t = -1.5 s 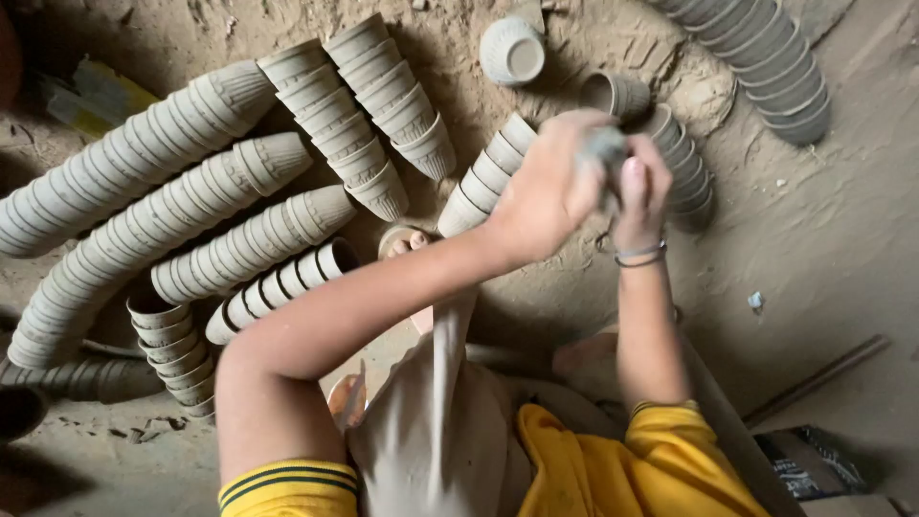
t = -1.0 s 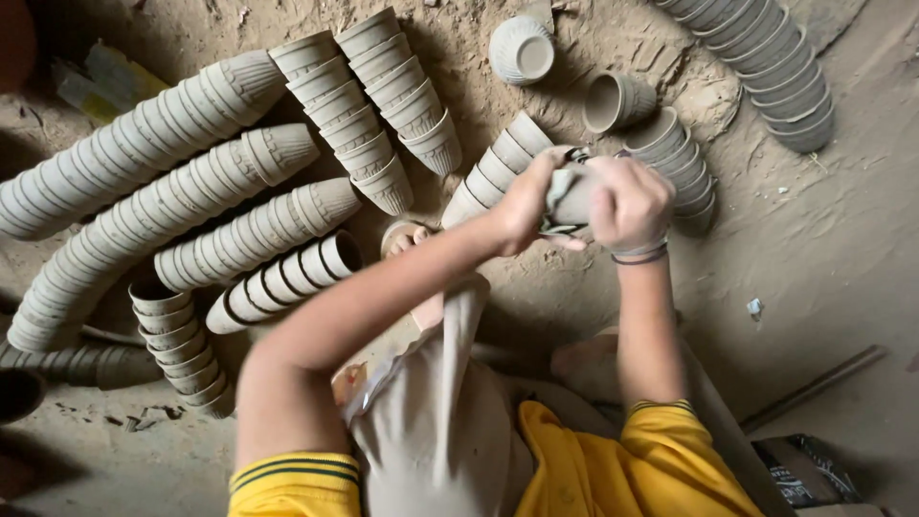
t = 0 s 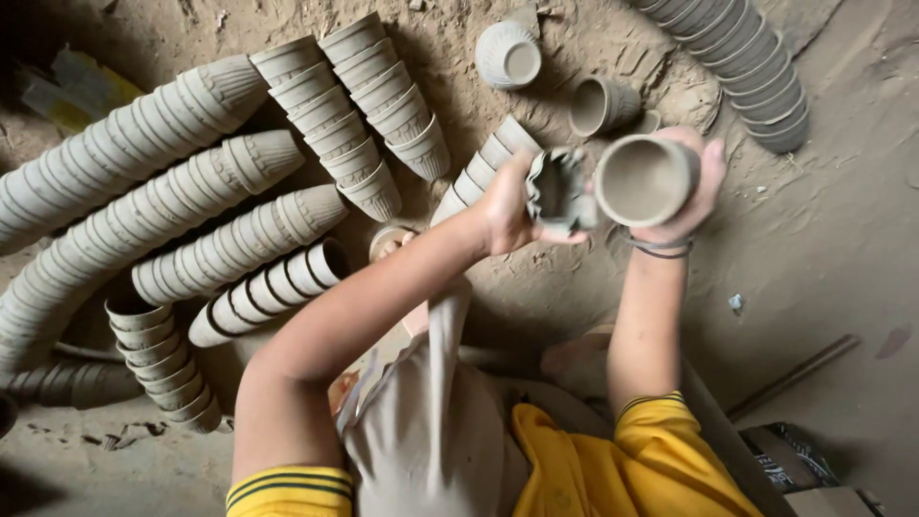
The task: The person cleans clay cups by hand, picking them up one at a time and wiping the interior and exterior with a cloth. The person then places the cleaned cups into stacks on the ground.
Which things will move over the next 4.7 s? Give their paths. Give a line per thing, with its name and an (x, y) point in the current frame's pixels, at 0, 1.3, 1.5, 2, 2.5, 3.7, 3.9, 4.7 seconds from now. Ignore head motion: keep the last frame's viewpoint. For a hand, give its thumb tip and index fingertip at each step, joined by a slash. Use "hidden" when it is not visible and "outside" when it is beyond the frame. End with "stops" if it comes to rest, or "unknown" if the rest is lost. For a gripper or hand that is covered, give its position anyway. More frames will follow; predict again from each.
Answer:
grey-green cloth: (560, 191) (536, 213) (532, 192) (578, 224) (557, 204) (586, 201) (555, 187) (564, 247)
grey clay cup: (643, 180) (521, 66) (521, 66) (521, 66) (521, 66) (521, 66) (521, 66) hidden
grey clay cup: (603, 106) (620, 122) (600, 197) (585, 219) (582, 207) (600, 201) (574, 183) (555, 133)
left hand: (543, 151)/(586, 160) (540, 170)/(558, 182) (522, 151)/(549, 138) (582, 248)/(600, 174) (569, 162)/(576, 148) (582, 234)/(608, 193) (542, 145)/(566, 143) (559, 212)/(575, 236)
right hand: (725, 154)/(654, 142) (590, 160)/(623, 88) (626, 219)/(599, 160) (589, 187)/(556, 166) (592, 192)/(583, 170) (613, 169)/(592, 198) (589, 163)/(585, 154) (557, 153)/(613, 63)

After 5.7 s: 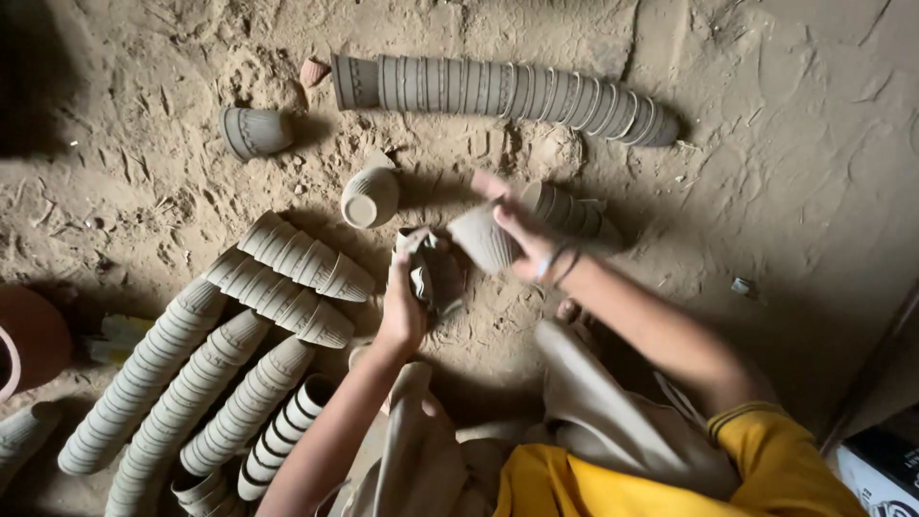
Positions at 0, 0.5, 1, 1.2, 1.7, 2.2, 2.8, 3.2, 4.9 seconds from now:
grey-green cloth: (428, 270) (438, 278) (459, 282) (449, 288) (441, 304) (430, 296) (438, 289) (413, 269) (427, 305)
grey clay cup: (485, 237) (481, 279) (492, 295) (464, 280) (444, 293) (422, 296) (426, 291) (434, 287) (419, 295)
left hand: (400, 252)/(428, 235) (414, 259)/(439, 220) (494, 351)/(515, 322) (463, 310)/(447, 269) (423, 287)/(401, 245) (429, 286)/(416, 246) (466, 299)/(471, 308) (413, 278)/(430, 274) (425, 314)/(444, 312)
right hand: (506, 216)/(469, 183) (490, 257)/(473, 258) (490, 265)/(462, 269) (466, 242)/(458, 259) (423, 284)/(424, 286) (420, 278)/(428, 276) (421, 256)/(431, 287) (439, 254)/(447, 268) (410, 276)/(420, 288)

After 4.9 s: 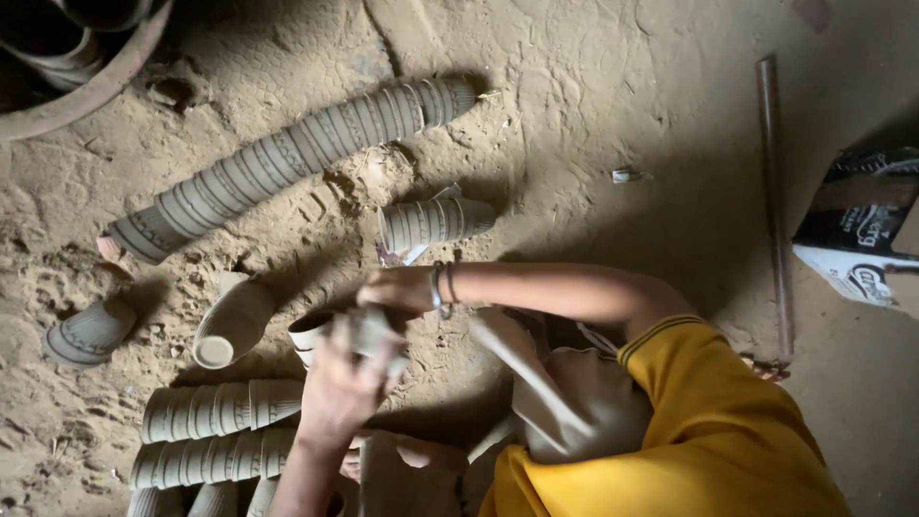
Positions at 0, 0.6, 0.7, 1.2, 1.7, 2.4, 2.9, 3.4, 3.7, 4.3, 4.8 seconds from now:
grey-green cloth: (373, 339) (363, 334) (362, 328) (426, 311) (421, 315) (416, 311) (392, 297) (388, 298) (385, 297) (402, 291) (402, 293)
grey clay cup: (379, 319) (379, 308) (364, 311) (272, 296) (258, 293) stops
grey clay cup: (404, 227) (404, 227) hidden hidden hidden (444, 171) (436, 216) (439, 276) (458, 256) (488, 223) (500, 210)
left hand: (378, 346)/(389, 341) (364, 328)/(341, 288) (329, 307)/(362, 268) (396, 291)/(439, 288) (390, 292)/(428, 278) (385, 292)/(414, 266) (353, 288)/(389, 256) (351, 300)/(372, 249) (400, 319)/(342, 267) (410, 319)/(365, 275) (442, 327)/(403, 283)
right hand: (359, 307)/(379, 310) (362, 282)/(392, 289) (355, 296)/(372, 279) (321, 311)/(292, 259) (351, 263)/(297, 200) (445, 199)/(425, 134) (433, 202)/(395, 197) (426, 273)/(423, 257) (438, 229)/(426, 247) (465, 196)/(461, 221) (478, 190)/(469, 208)

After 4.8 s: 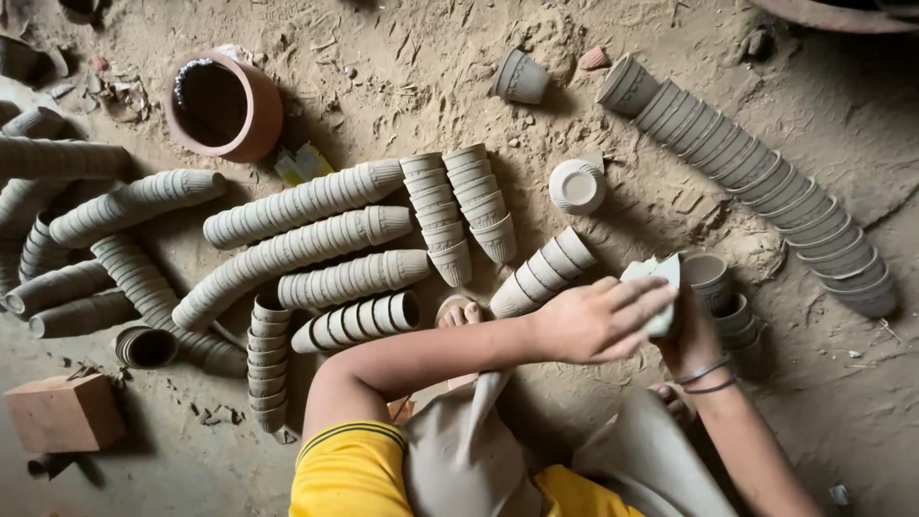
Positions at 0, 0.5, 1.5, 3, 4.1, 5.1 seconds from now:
grey-green cloth: (653, 292) (644, 324) (643, 317) (656, 296) (593, 305) (648, 310)
grey clay cup: (669, 309) (663, 331) (668, 314) (682, 279) (633, 171) (633, 171)
grey clay cup: (707, 280) (707, 280) (707, 280) (707, 280) (697, 252) (642, 331)
left hand: (642, 338)/(670, 289) (644, 357)/(677, 333) (641, 316)/(659, 272) (643, 259)/(662, 251) (590, 275)/(612, 294) (649, 342)/(666, 263)
right hand: (689, 285)/(661, 284) (661, 297)/(652, 298) (679, 288)/(660, 293) (696, 259)/(675, 268) (678, 278)/(705, 273) (638, 311)/(620, 283)

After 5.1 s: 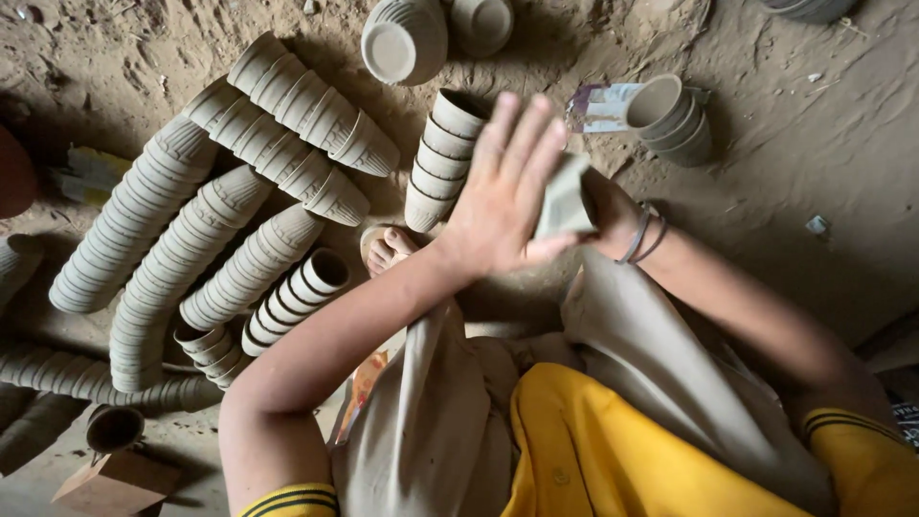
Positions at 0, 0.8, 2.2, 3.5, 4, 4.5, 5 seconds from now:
grey-green cloth: (564, 201) (536, 162) (542, 134) (515, 189) (510, 184) (512, 149) (566, 193)
grey clay cup: (589, 204) (563, 168) (574, 150) (487, 37) stops
grey clay cup: (661, 106) (661, 106) (661, 106) hidden (652, 115) (589, 155) (595, 188)
left hand: (579, 237)/(563, 137) (546, 182)/(528, 131) (539, 157)/(543, 118) (505, 166)/(539, 183) (499, 163)/(532, 180) (500, 133)/(524, 100) (577, 244)/(592, 169)
right hand: (573, 188)/(544, 164) (563, 146)/(548, 159) (590, 140)/(571, 134) unknown

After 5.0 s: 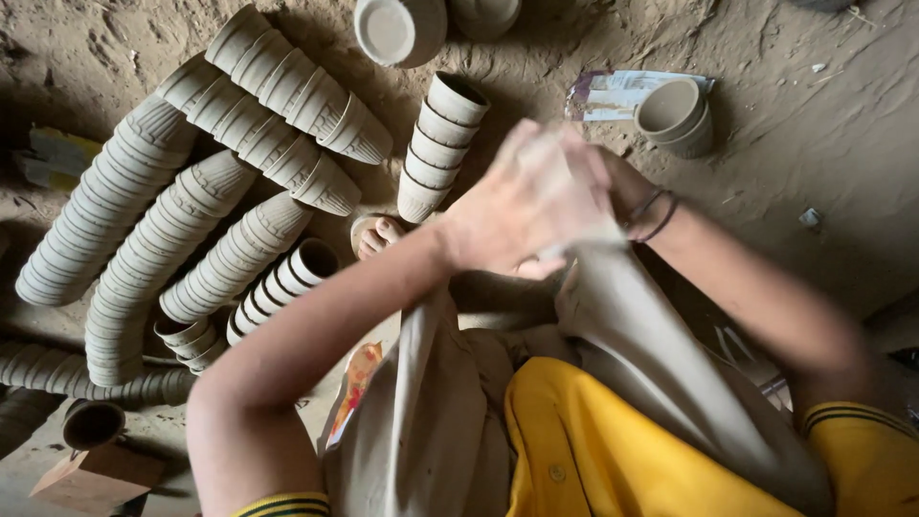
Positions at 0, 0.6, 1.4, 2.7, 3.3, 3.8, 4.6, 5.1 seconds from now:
grey-green cloth: (563, 187) (589, 126) (603, 164) (593, 125) (565, 97) (510, 182) (506, 180) (506, 164)
grey clay cup: (592, 180) (622, 136) (638, 150) (621, 123) (610, 91) (615, 19) (494, 26) (494, 26)
grey clay cup: (672, 113) (672, 113) (672, 113) (672, 113) (672, 113) (672, 113) (671, 116) (645, 139)
left hand: (574, 240)/(591, 162) (595, 175)/(590, 107) (617, 193)/(621, 138) (582, 136)/(587, 85) (549, 41)/(614, 33) (495, 143)/(532, 153) (487, 144)/(515, 148) (497, 132)/(530, 113)
right hand: (586, 153)/(560, 138) (599, 85)/(586, 103) (610, 108)/(605, 105) (618, 88)/(594, 91) (685, 42)/(652, 37) (666, 2)/outside (648, 153)/(677, 118) (671, 135)/(646, 80)

